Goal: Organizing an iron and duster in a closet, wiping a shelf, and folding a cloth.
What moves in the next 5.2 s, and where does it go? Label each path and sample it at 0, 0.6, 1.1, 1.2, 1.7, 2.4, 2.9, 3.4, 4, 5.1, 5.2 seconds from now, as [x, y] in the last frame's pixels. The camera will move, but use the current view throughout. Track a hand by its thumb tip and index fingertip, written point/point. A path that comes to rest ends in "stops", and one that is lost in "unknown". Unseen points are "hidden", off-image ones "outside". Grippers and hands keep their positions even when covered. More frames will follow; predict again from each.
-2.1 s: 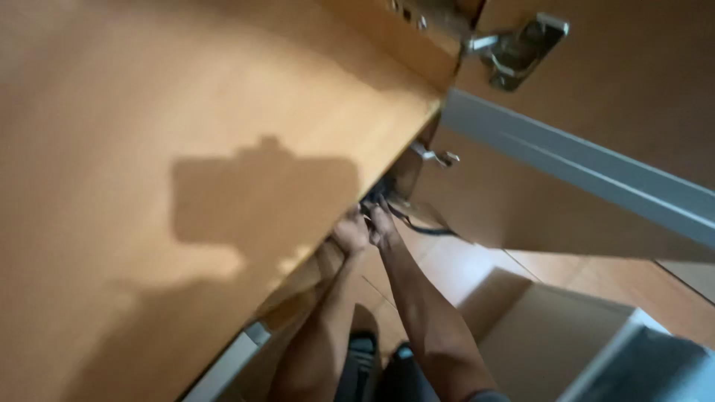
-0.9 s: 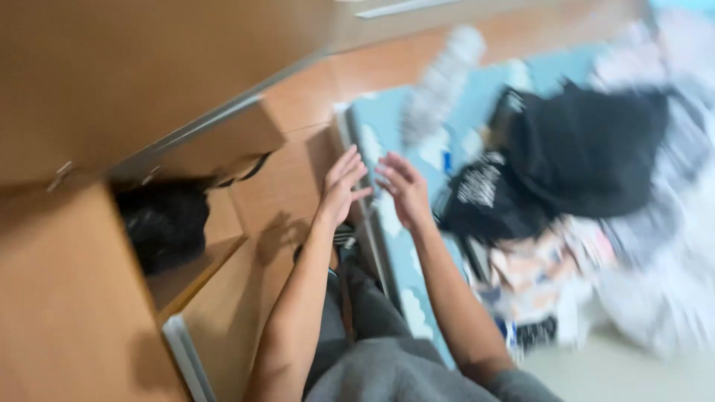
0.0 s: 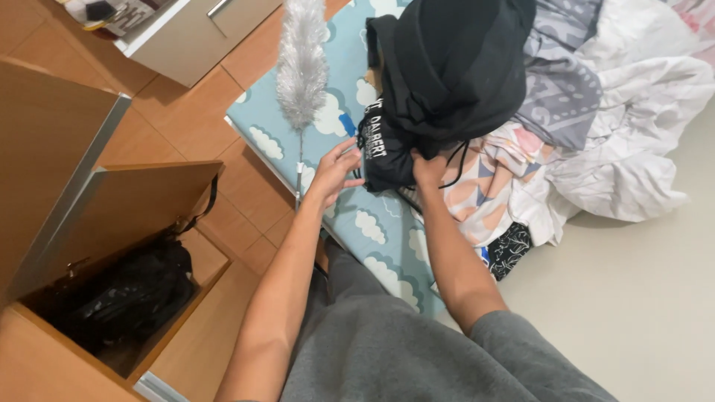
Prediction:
black drawstring bag with white lettering: [391, 154] [372, 206] [248, 195] [205, 211] [137, 279] [133, 313] hidden hidden [119, 328] stops
black backpack: [456, 65] [456, 65] [456, 65] [456, 65] [456, 65] [456, 65] [456, 65] [456, 65] [456, 65] [460, 93] [462, 92]
left hand: [358, 156]/[355, 141] [337, 186]/[352, 194] [219, 222]/[240, 204] [199, 235]/[217, 214] [143, 298]/[155, 276] [160, 314]/[174, 287] [140, 328]/[138, 317] [122, 337]/[127, 333] [162, 282]/[160, 287] [396, 150]/[392, 128] [403, 152]/[400, 130]
right hand: [413, 149]/[423, 154] [366, 225]/[367, 205] [260, 317]/[251, 221] [230, 310]/[219, 233] [164, 290]/[163, 276] [140, 309]/[134, 305] [117, 324]/[114, 324] [153, 312]/[146, 309] [164, 263]/[158, 253] [447, 159]/[446, 169] [454, 154]/[450, 160]

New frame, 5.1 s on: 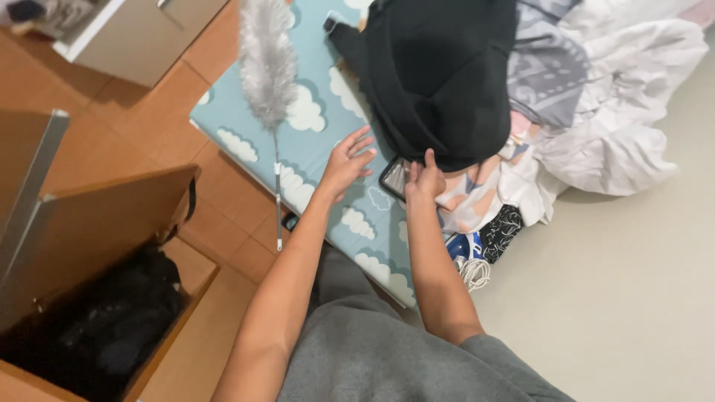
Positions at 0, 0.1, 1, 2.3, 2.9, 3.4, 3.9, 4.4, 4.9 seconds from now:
black backpack: [438, 78] [440, 78] [378, 110] [341, 115] [174, 144] [220, 134] [231, 101] [244, 87] [277, 112]
gray feather duster: [267, 65] [267, 65] [267, 65] [267, 65] [270, 57] [157, 132] [304, 45] [309, 36] [320, 55]
left hand: [374, 151]/[368, 127] [381, 153]/[376, 128] [323, 136]/[314, 115] [327, 149]/[315, 153] [154, 192]/[160, 176] [164, 153]/[168, 137] [207, 168]/[209, 148] [242, 107]/[159, 106] [251, 79]/[220, 43]
right hand: [429, 151]/[429, 160] [436, 146]/[432, 151] [432, 144]/[464, 114] [353, 184]/[351, 195] [279, 182]/[283, 179] [316, 235]/[314, 228] [368, 199]/[360, 199] [384, 206]/[377, 205] [401, 216]/[390, 210]

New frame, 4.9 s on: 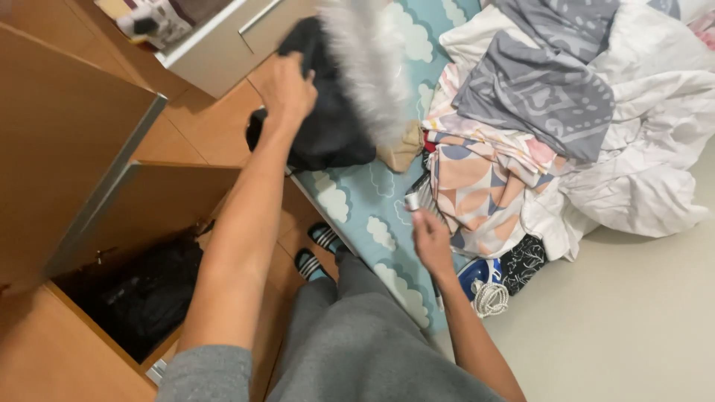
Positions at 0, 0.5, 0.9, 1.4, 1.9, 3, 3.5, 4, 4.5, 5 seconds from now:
black backpack: [324, 112] [336, 91] [308, 104] [323, 90] [346, 114] [307, 118] [309, 155] [212, 211] outside outside
gray feather duster: [366, 69] [386, 82] [354, 99] [364, 81] [392, 54] [376, 74] [402, 82] [377, 93] stops
left hand: [309, 80]/[291, 49] [298, 113]/[320, 101] [307, 150]/[319, 130] [329, 98]/[305, 82] [307, 108]/[303, 99] [262, 135]/[252, 123] [284, 146]/[281, 138] [216, 216]/[205, 224] [85, 373]/[77, 362] outside
right hand: [420, 212]/[411, 208] [423, 226]/[411, 228] [442, 234]/[437, 235] [440, 224]/[432, 228] [420, 192]/[409, 196] [412, 223]/[409, 223] [423, 206]/[435, 191] [277, 229]/[273, 220] outside outside

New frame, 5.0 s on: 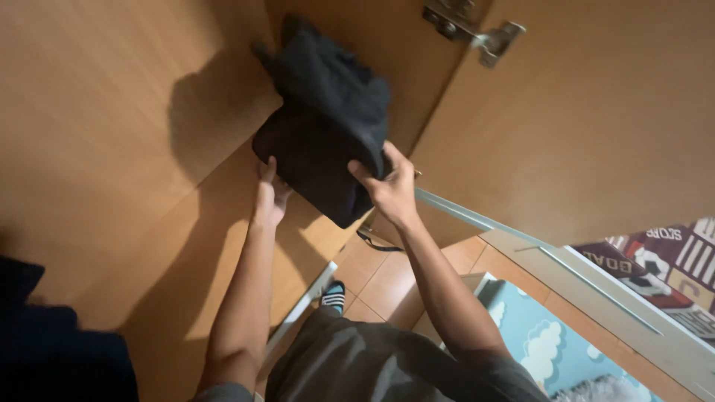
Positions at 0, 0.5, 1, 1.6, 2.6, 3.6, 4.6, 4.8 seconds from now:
black backpack: [324, 128] [295, 111] [299, 107] [292, 102] [357, 154] hidden hidden hidden
left hand: [274, 163]/[280, 155] [331, 185]/[279, 152] [325, 174]/[271, 152] [335, 183]/[282, 162] [508, 284]/[507, 272] outside outside outside
right hand: [353, 163]/[362, 151] [337, 120]/[353, 88] [343, 96]/[348, 101] [329, 75]/[337, 70] [571, 314]/[574, 309] outside outside outside

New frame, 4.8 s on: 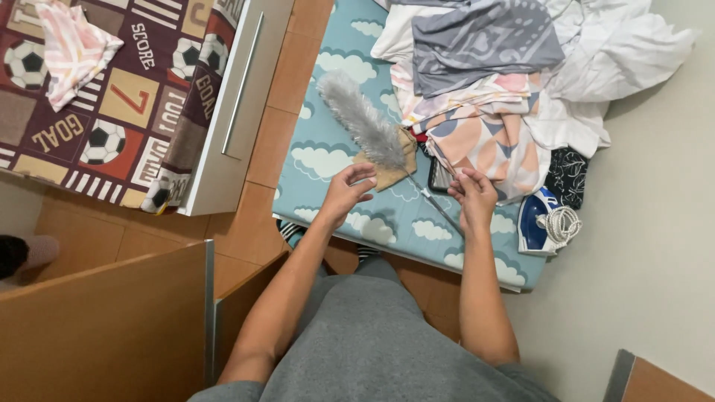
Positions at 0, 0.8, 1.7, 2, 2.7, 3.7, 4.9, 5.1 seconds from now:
left hand: [373, 182]/[372, 169] [382, 184]/[386, 172] [405, 198]/[408, 187] [428, 219]/[433, 208] [433, 208]/[442, 200] [448, 215]/[459, 208] [475, 216]/[478, 205] [498, 228]/[497, 217]
right hand: [463, 177]/[464, 171] [454, 197]/[457, 192] [468, 213]/[468, 208] [481, 244]/[482, 240] [479, 257]/[481, 253] [513, 275]/[517, 273] [537, 240]/[541, 237] [551, 233]/[561, 229]

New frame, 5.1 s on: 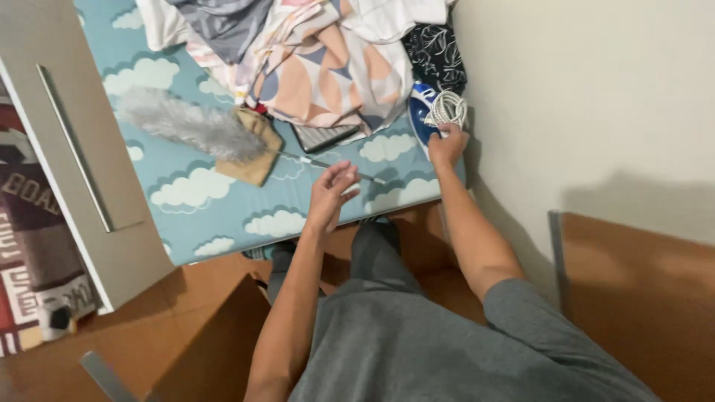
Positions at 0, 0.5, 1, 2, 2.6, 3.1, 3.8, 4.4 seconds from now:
blue and white iron with cord: [431, 115] [438, 117] [335, 195] [137, 322] [88, 388] outside [100, 376] outside
left hand: [351, 178]/[349, 165] [367, 202]/[364, 192] [370, 194]/[371, 192] [199, 284]/[194, 285] [161, 343]/[147, 335] [118, 382]/[124, 377] [165, 340]/[151, 341] [135, 387]/[142, 385]
right hand: [435, 136]/[442, 127] [444, 128]/[456, 112] [378, 212]/[379, 201] [234, 267]/[243, 250] [129, 325]/[122, 310] [137, 315]/[120, 306] [97, 271]/[111, 278] [137, 176]/[139, 183]

